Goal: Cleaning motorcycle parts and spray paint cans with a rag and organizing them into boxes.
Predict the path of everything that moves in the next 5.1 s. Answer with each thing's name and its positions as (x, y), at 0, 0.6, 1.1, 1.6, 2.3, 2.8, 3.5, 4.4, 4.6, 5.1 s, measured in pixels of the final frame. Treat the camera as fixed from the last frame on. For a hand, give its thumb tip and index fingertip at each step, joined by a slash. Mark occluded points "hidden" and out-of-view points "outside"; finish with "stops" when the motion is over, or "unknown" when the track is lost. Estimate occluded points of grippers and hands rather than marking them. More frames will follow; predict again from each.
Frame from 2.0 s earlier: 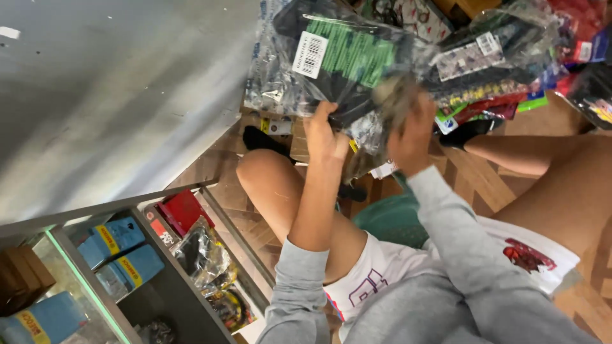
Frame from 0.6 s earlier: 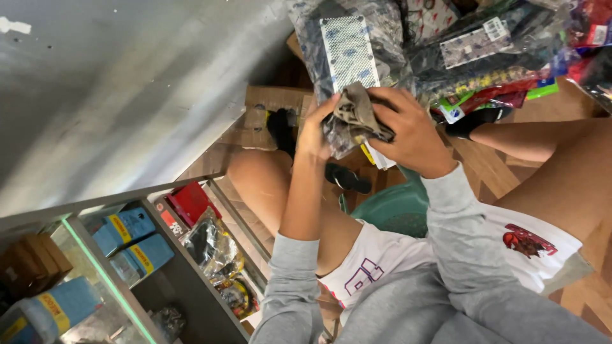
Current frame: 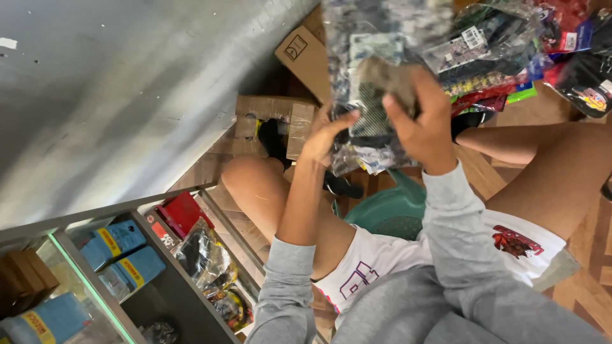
plastic-bagged black and green radiator cover: (378, 62) (371, 84) (364, 81) (345, 54) (341, 69) (303, 61) (307, 69) (366, 85) (363, 85) (374, 84)
grey-brown rag: (382, 86) (359, 17) (360, 39) (350, 72) (382, 140) (313, 107) (369, 65) (422, 21) (369, 64) (416, 22)
left hand: (360, 118)/(355, 99) (364, 126)/(359, 91) (362, 129)/(356, 96) (344, 117)/(329, 87) (352, 110)/(337, 94) (298, 99)/(298, 97) (306, 100)/(289, 95) (352, 118)/(346, 94) (353, 119)/(347, 93) (359, 132)/(348, 94)
right hand: (381, 103)/(386, 74) (368, 27)/outside (381, 51)/(365, 35) (353, 105)/(354, 73) (364, 44)/(362, 6) (319, 144)/(310, 118) (371, 89)/(371, 60) outside (394, 34)/(404, 5) (412, 31)/outside

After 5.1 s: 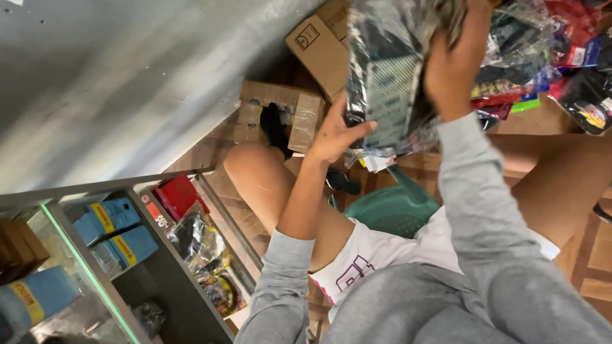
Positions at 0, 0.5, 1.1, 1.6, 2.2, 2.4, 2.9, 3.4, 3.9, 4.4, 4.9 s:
plastic-bagged black and green radiator cover: (390, 81) (359, 50) (383, 95) (367, 65) (371, 49) (361, 58) (381, 54) (397, 61) (391, 104) (382, 84) (335, 69)
grey-brown rag: (442, 21) (370, 88) (418, 39) (397, 76) (376, 86) (378, 101) (378, 91) (368, 89) (409, 57) (431, 61) (395, 135)
left hand: (370, 129)/(362, 90) (359, 110)/(347, 81) (383, 131)/(372, 92) (360, 116)/(352, 85) (353, 117)/(344, 86) (351, 110)/(340, 82) (361, 126)/(359, 93) (368, 133)/(369, 109) (377, 129)/(372, 100) (370, 120)/(358, 94) (326, 93)/(311, 79)
right hand: (436, 31)/outside (358, 109)/(376, 93) (393, 48)/(418, 38) (396, 95)/(406, 76) (368, 123)/(378, 102) (377, 126)/(383, 107) (374, 116)/(378, 95) (369, 118)/(365, 97) (408, 76)/(418, 55) (421, 86)/(432, 62) (401, 138)/(403, 122)

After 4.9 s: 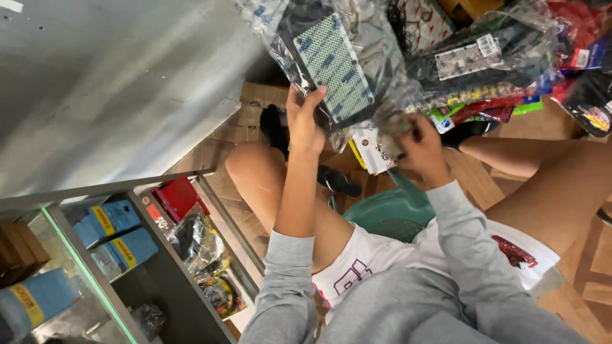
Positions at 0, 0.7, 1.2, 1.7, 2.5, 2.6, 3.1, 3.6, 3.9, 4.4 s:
plastic-bagged black and green radiator cover: (335, 67) (380, 77) (390, 105) (383, 111) (388, 99) (384, 99) (343, 75) (390, 107) (408, 120) (462, 64)
grey-brown rag: (394, 134) (362, 119) (405, 52) (406, 57) (442, 60) (436, 61) (383, 156) (400, 173) (426, 167) (441, 154)
left hand: (326, 91)/(310, 76) (349, 103)/(350, 83) (362, 130)/(370, 98) (367, 139)/(372, 107) (354, 124)/(357, 94) (350, 123)/(353, 95) (324, 103)/(303, 80) (358, 120)/(345, 105) (366, 139)/(364, 119) (365, 139)/(364, 120)
right hand: (400, 137)/(402, 120) (352, 138)/(367, 112) (399, 77)/(408, 55) (397, 85)/(403, 58) (428, 93)/(437, 72) (422, 94)/(430, 72) (387, 161)/(390, 136) (394, 144)/(400, 143) (426, 145)/(434, 149) (426, 142)/(446, 128)

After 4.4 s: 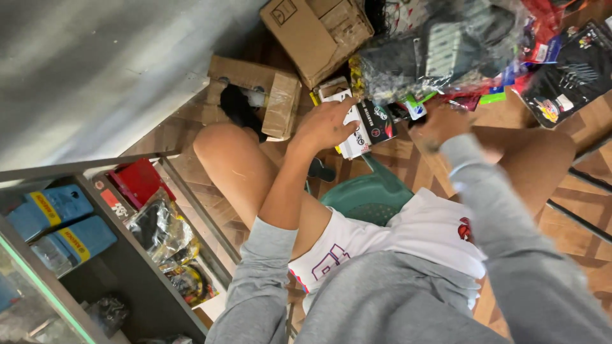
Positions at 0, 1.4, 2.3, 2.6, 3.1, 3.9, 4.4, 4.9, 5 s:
grey-brown rag: (427, 141) (349, 165) (348, 155) stops
left hand: (354, 124)/(353, 103) (352, 157)/(357, 145) (348, 152)/(349, 135) (349, 151)/(349, 134) (350, 152)/(350, 133) stops
right hand: (412, 129)/(432, 115) (364, 168)/(366, 164) (356, 168)/(362, 167) (356, 170)/(361, 167) (351, 167)/(362, 166) stops

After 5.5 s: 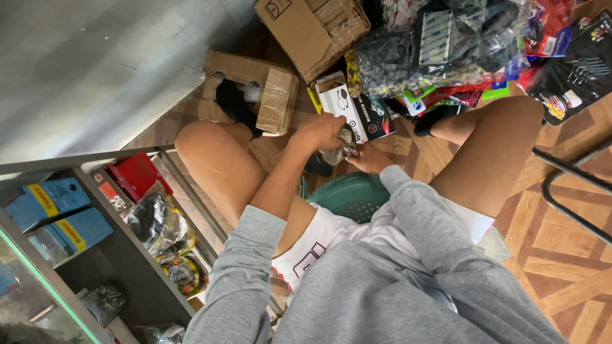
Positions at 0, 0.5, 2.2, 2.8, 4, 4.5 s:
grey-brown rag: (340, 146) (339, 138) (369, 103) (368, 95) (368, 94) (373, 91)
cardboard box with printed logo: (313, 26) (313, 26) hidden (303, 57) (348, 49) (343, 48)
right hand: (346, 158)/(356, 162) (344, 141)/(343, 144) (381, 105)/(377, 105) (382, 96)/(374, 93) (385, 93)/(374, 90) (391, 93)/(377, 89)

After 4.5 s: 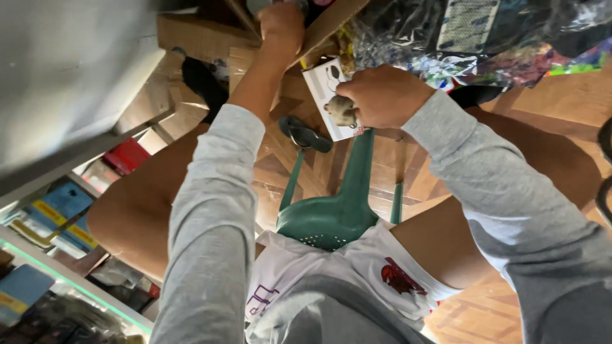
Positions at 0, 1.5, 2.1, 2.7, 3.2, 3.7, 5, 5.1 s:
grey-brown rag: (341, 110) (346, 113) (331, 77) (308, 78) (326, 45) outside (320, 32) (319, 41)
white Bosny spray can with black cap: hidden (311, 18) (254, 44) (250, 165) (279, 71) (315, 108) (255, 22) (262, 23)
cardboard box with printed logo: (308, 17) (275, 3) stops
left hand: (286, 29)/(282, 24) (312, 34)/(307, 3) (247, 76)/(222, 35) (224, 133)/(205, 87) (303, 141)/(260, 62) (299, 163)/(310, 104) (268, 54)/(252, 30) (249, 53)/(249, 30)
right hand: (366, 115)/(350, 102) (366, 117)/(352, 103) (352, 90)/(333, 72) (316, 111)/(297, 86) (305, 56)/(288, 55) (374, 1)/outside (295, 68)/(299, 38) (278, 94)/(291, 52)

